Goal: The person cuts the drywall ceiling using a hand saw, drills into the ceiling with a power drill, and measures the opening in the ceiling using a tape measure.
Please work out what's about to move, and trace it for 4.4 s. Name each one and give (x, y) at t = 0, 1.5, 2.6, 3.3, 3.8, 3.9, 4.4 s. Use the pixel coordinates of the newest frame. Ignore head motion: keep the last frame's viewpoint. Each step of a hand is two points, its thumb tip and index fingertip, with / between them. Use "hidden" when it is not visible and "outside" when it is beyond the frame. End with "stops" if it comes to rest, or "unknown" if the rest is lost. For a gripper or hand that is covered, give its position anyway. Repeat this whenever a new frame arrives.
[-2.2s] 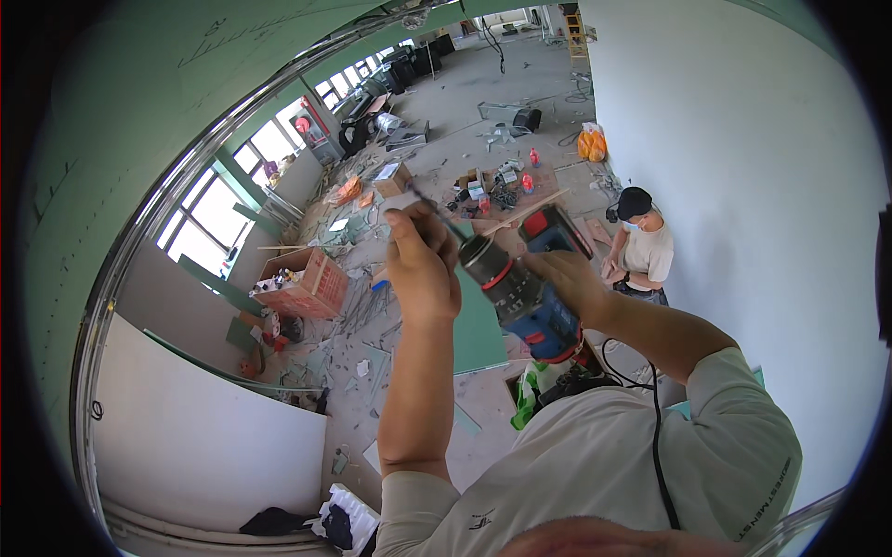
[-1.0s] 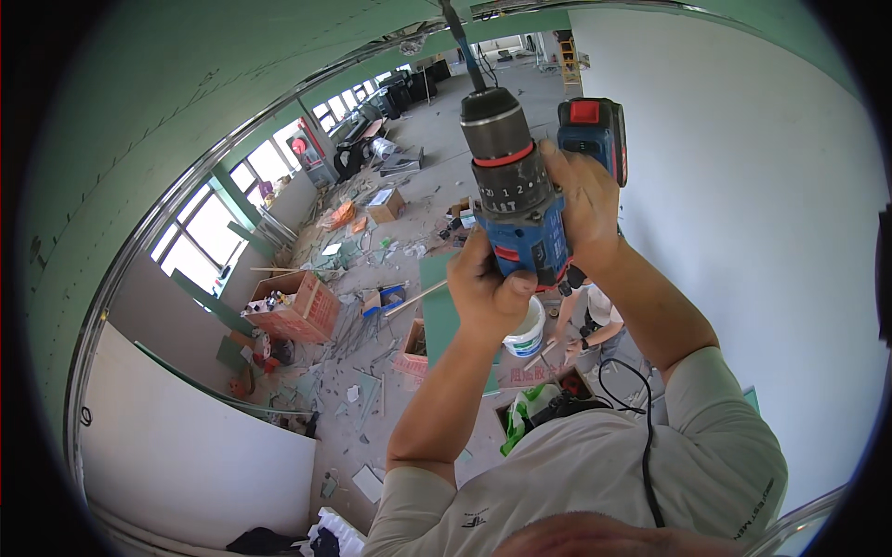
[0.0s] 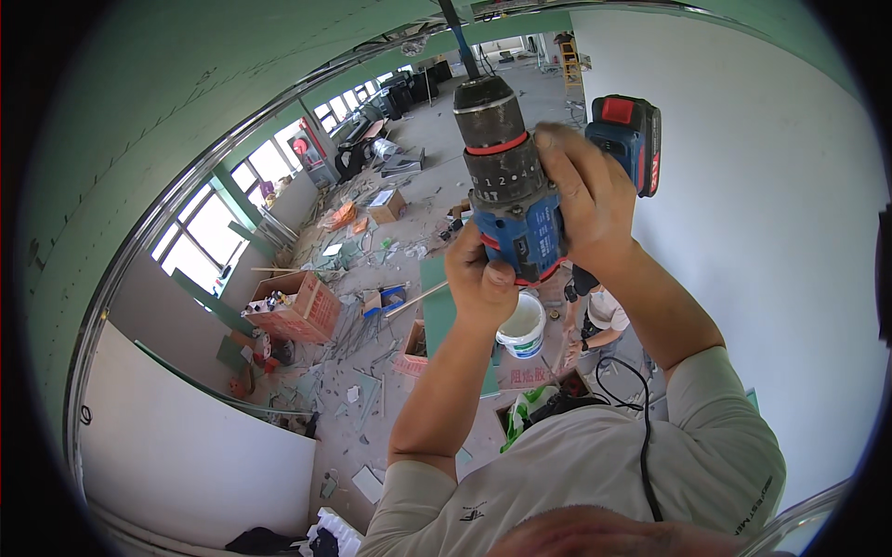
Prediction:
blue cordless drill: (519, 206) (674, 331) (535, 395) (430, 402) (413, 370) (439, 367) (316, 328)
black drywall screw: hidden hidden hidden (373, 381) (312, 242) (339, 191) (230, 147)
left hand: (501, 276)/(515, 216) (487, 424)/(494, 420) (439, 359)/(445, 363) (360, 376)/(366, 376) (204, 287)/(219, 275) (172, 255)/(174, 230) (146, 218)/(129, 195)
right hand: (537, 182)/(539, 133) (671, 356)/(665, 346) (535, 400)/(524, 385) (437, 419)/(419, 392) (376, 377)/(387, 352) (394, 373)/(411, 348) (312, 312)/(305, 283)

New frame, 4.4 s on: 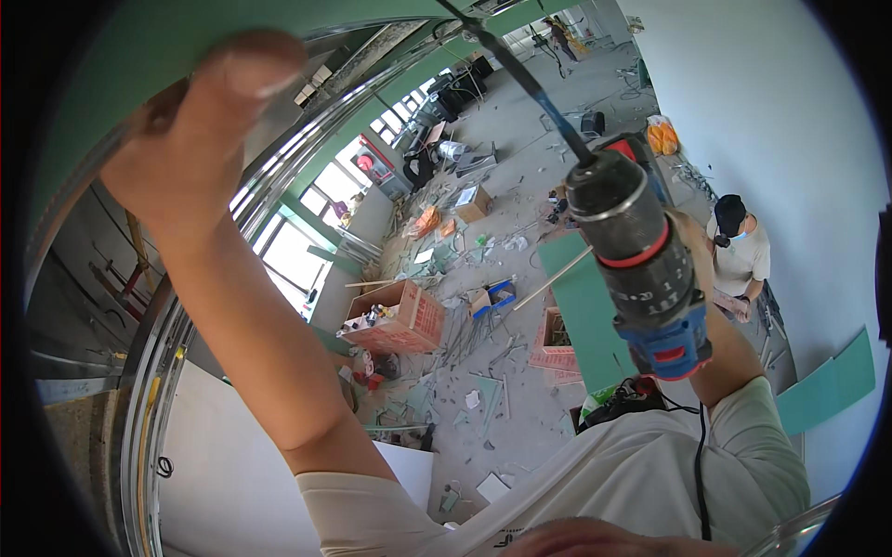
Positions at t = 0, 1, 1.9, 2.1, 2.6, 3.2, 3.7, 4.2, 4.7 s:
blue cordless drill: (652, 292) (563, 252) (544, 241) (526, 239) (509, 234) (519, 256) (700, 338) (721, 495) (694, 403)
black drywall screw: (449, 7) (365, 18) (351, 22) (335, 10) (413, 3) hidden hidden hidden hidden
left hand: (284, 46)/(229, 16) (178, 58)/(165, 34) (386, 273)/(404, 276) (494, 351)/(497, 348) (515, 369)/(520, 368) (528, 376)/(533, 375) (491, 393)/(494, 392) (559, 389)/(560, 392) (515, 399)/(518, 398)
right hand: (617, 275)/(638, 218) (559, 209)/(565, 176) (561, 198)/(550, 162) (545, 183)/(524, 152) (538, 189)/(519, 159) (554, 233)/(531, 192) (706, 347)/(704, 333) (722, 502)/(720, 496) (693, 433)/(694, 430)

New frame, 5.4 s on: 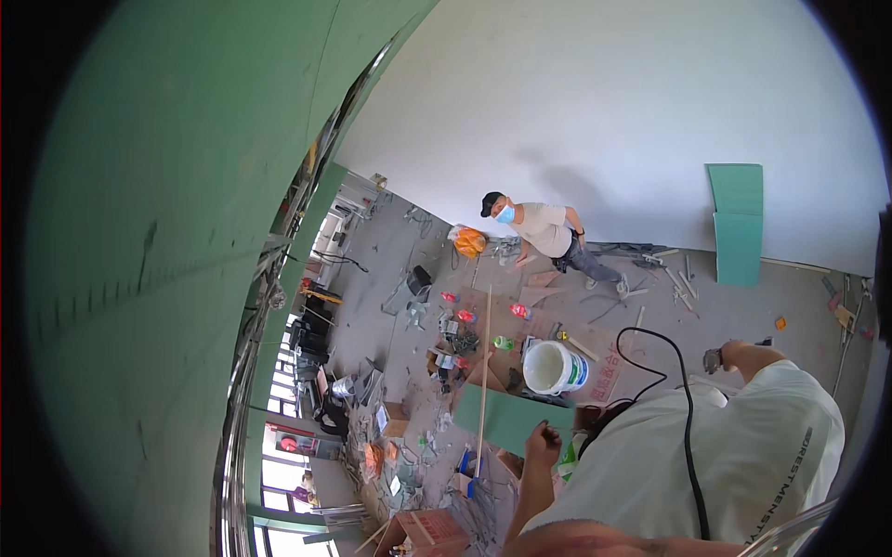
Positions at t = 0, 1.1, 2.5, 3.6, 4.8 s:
blue cordless drill: (715, 359) (684, 352) (790, 273) (672, 286) hidden
red tape measure: hidden hidden hidden (643, 369) (585, 329)
left hand: (545, 425)/(547, 422) (561, 448)/(565, 450) (638, 346)/(635, 353) (638, 369)/(643, 372) (558, 330)/(587, 330)
right hand: (730, 369)/(729, 365) (701, 360)/(702, 359) (802, 278)/(795, 272) (684, 280)/(666, 276) (593, 330)/(558, 316)

